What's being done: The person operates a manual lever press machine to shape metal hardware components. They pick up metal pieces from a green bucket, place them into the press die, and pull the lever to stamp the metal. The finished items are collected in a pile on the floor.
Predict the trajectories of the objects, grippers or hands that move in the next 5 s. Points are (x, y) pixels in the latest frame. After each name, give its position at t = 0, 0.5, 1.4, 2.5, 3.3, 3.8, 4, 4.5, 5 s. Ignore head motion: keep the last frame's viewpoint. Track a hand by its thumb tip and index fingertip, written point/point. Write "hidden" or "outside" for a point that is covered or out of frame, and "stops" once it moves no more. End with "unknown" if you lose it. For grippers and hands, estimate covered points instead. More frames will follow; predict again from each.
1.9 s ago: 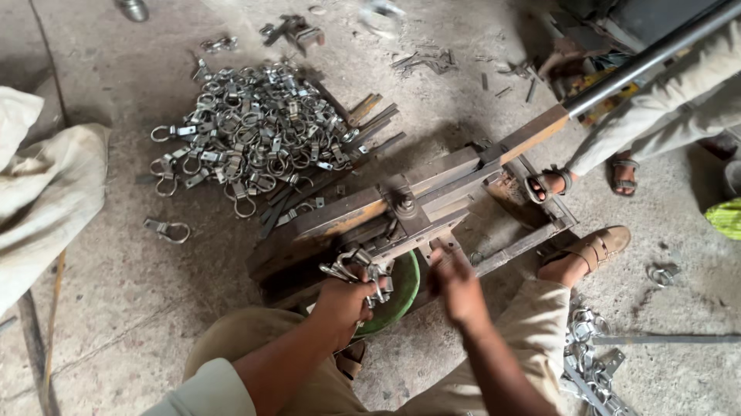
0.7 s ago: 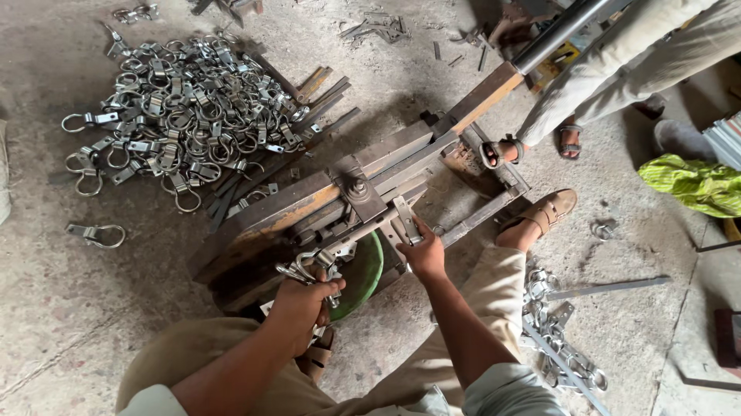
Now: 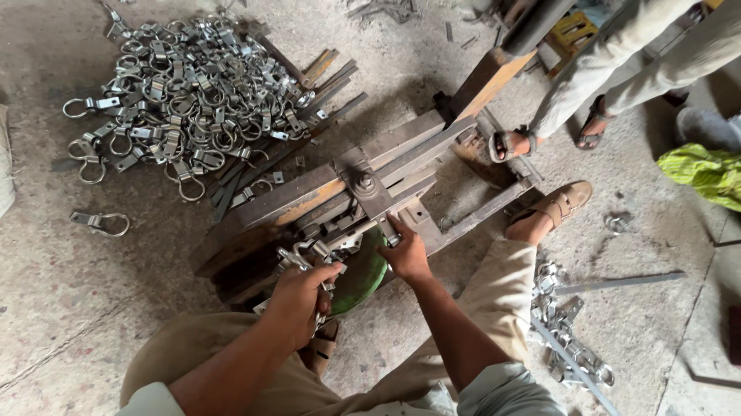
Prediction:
bunch of metal ring clamps: (309, 261) (306, 262) (306, 265) (302, 271) (328, 267) (336, 276) (338, 275) (333, 262) (331, 266)
metal ring clamp: (390, 233) (391, 230) (412, 203) (385, 225) (447, 115) hidden hidden hidden hidden
metal ring clamp: hidden hidden hidden hidden hidden hidden (367, 285) (410, 220) (395, 222)
left hand: (335, 266)/(329, 278) (332, 264)/(324, 276) (339, 268)/(327, 279) (338, 275)/(325, 285) (340, 268)/(345, 272) (350, 270)/(355, 272) (353, 271)/(359, 274) (347, 269)/(357, 275) (356, 271)/(361, 279)
right hand: (377, 248)/(389, 214) (381, 247)/(393, 213) (401, 222)/(419, 205) (373, 238)/(388, 211) (468, 186)/(481, 158) (365, 261)/(353, 266) (380, 257)/(366, 261) (400, 231)/(405, 214) (389, 243)/(398, 210)

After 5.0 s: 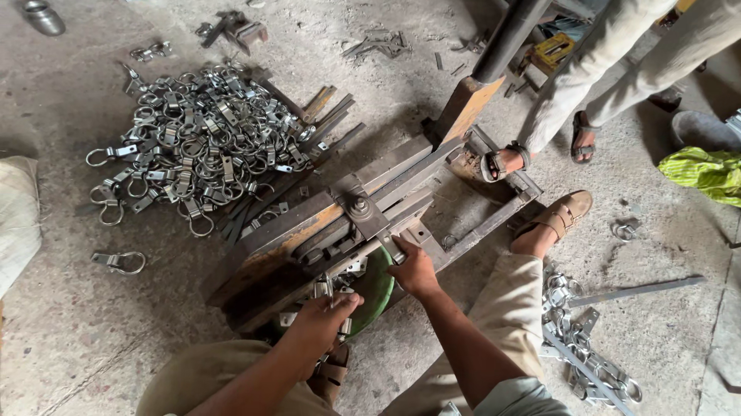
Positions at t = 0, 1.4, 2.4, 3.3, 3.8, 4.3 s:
bunch of metal ring clamps: (330, 296) (332, 295) (339, 294) (352, 298) hidden hidden
metal ring clamp: (393, 250) (415, 231) (391, 244) (451, 281) hidden hidden
left hand: (353, 299)/(360, 307) (362, 300)/(360, 314) (362, 294)/(365, 306) (367, 319)/(371, 327) (367, 329)/(364, 329) unknown
right hand: (388, 270)/(395, 237) (410, 257)/(425, 235) (379, 255)/(394, 232) (446, 253)/(443, 248) (377, 289)/(380, 272) (394, 278)/(401, 253)

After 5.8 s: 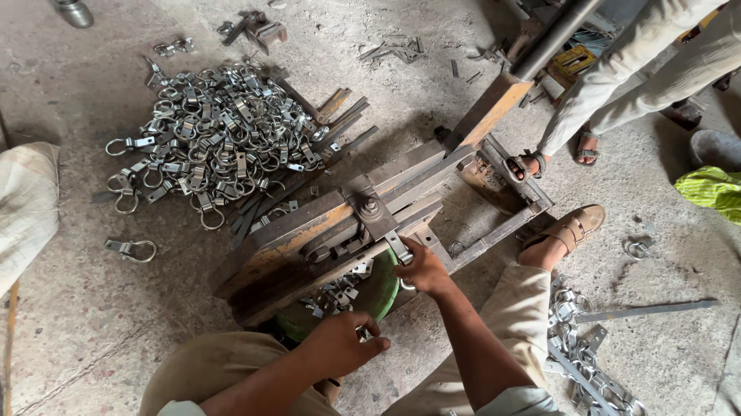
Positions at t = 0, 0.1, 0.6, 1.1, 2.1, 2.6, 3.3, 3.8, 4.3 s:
bunch of metal ring clamps: (364, 333) (363, 334) (361, 328) (352, 315) (345, 304) (347, 305) (347, 303) (354, 295) (364, 321)
metal ring clamp: (402, 257) (406, 256) (405, 247) (403, 251) (401, 241) (395, 249) (395, 246) (446, 201) hidden
left hand: (388, 346)/(373, 341) (387, 346)/(373, 341) (385, 345)/(370, 339) (373, 321)/(371, 322) (351, 293)/(352, 295) (354, 293)/(355, 295) (347, 294)/(351, 293) (361, 296)/(351, 298) (370, 320)/(372, 322)
right hand: (396, 269)/(406, 238) (396, 271)/(409, 242) (396, 266)/(409, 239) (399, 270)/(411, 242) (394, 256)/(407, 231) (386, 262)/(400, 235) (387, 261)/(398, 236) (460, 234)/(464, 213) (382, 282)/(363, 305)

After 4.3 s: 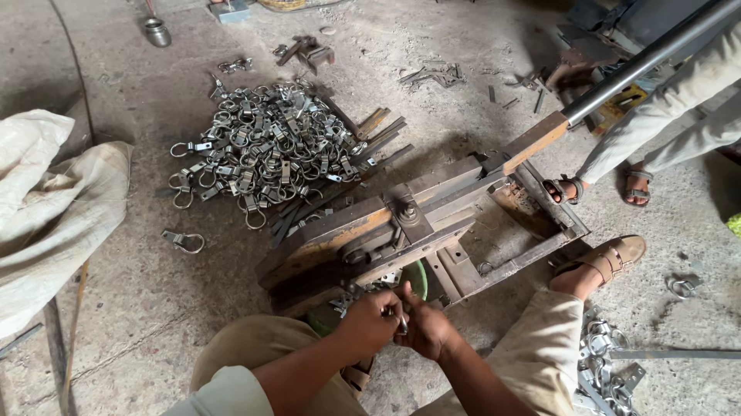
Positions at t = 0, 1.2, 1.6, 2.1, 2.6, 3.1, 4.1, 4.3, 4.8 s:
bunch of metal ring clamps: (390, 314) (377, 305) (377, 303) (375, 302) (376, 303) (377, 303) (387, 310) (392, 317) (401, 330)
metal ring clamp: (403, 326) (429, 264) (429, 264) (436, 263) (448, 239) (425, 255) (443, 309) (491, 276) hidden
left hand: (397, 315)/(398, 316) (387, 314)/(393, 309) (387, 313)/(393, 309) (387, 311)/(390, 309) (387, 311)/(391, 309) (389, 312)/(393, 309) (386, 311)/(395, 310) (392, 311)/(400, 311) (398, 326)/(409, 331)
right hand: (409, 281)/(389, 302) (425, 275)/(429, 246) (423, 277)/(428, 246) (425, 279)/(437, 252) (437, 261)/(454, 240) (412, 267)/(429, 244) (445, 285)/(447, 282) (496, 274)/(490, 265) (409, 296)/(389, 312)

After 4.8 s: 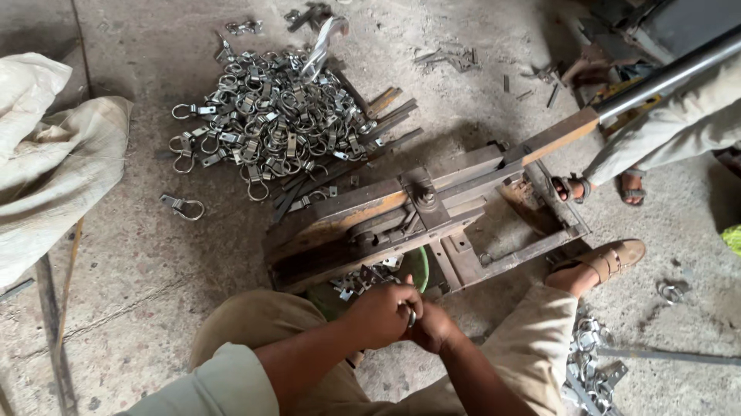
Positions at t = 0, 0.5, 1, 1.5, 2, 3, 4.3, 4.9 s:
bunch of metal ring clamps: (408, 313) (404, 310) (403, 306) (401, 306) (398, 299) (387, 282) stops
metal ring clamp: hidden (458, 262) (441, 256) (436, 256) (437, 251) (454, 235) (432, 245) (430, 240)
left hand: (405, 310)/(415, 315) (397, 319)/(414, 315) (398, 308)/(411, 310) (400, 309)/(414, 311) (401, 304)/(410, 296) (409, 291)/(400, 269) (408, 296)/(399, 275) (409, 297)/(400, 275)
right hand: (415, 282)/(392, 296) (442, 266)/(449, 255) (433, 268)/(444, 237) (431, 271)/(441, 238) (431, 268)/(442, 241) (446, 257)/(463, 235) (421, 254)/(436, 233) (421, 252)/(434, 232)

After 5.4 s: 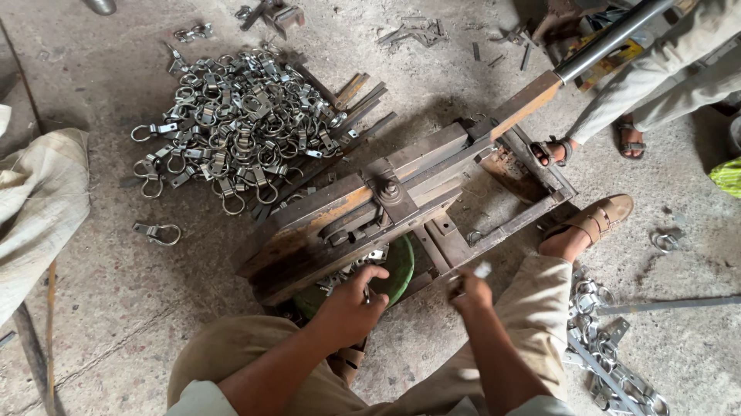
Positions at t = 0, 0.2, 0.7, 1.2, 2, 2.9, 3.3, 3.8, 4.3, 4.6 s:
metal ring clamp: (472, 277) (486, 167) hidden hidden hidden hidden hidden hidden hidden hidden
metal ring clamp: hidden hidden (386, 298) (437, 284) (459, 258) (425, 255) (419, 259) (419, 256) (432, 244) (441, 227)
left hand: (385, 299)/(384, 276) (382, 296)/(395, 285) (388, 338)/(396, 336) (294, 243)/(247, 203) (294, 274)/(260, 255) (307, 258)/(271, 235) (306, 252)/(277, 231) stops
right hand: (463, 265)/(461, 268) (506, 202)/(505, 187) (394, 282)/(375, 302) (434, 279)/(433, 278) (455, 287)/(468, 262) (417, 272)/(432, 245) (414, 278)/(425, 248) (414, 279)/(427, 247) (427, 270)/(440, 244) (437, 254)/(451, 228)

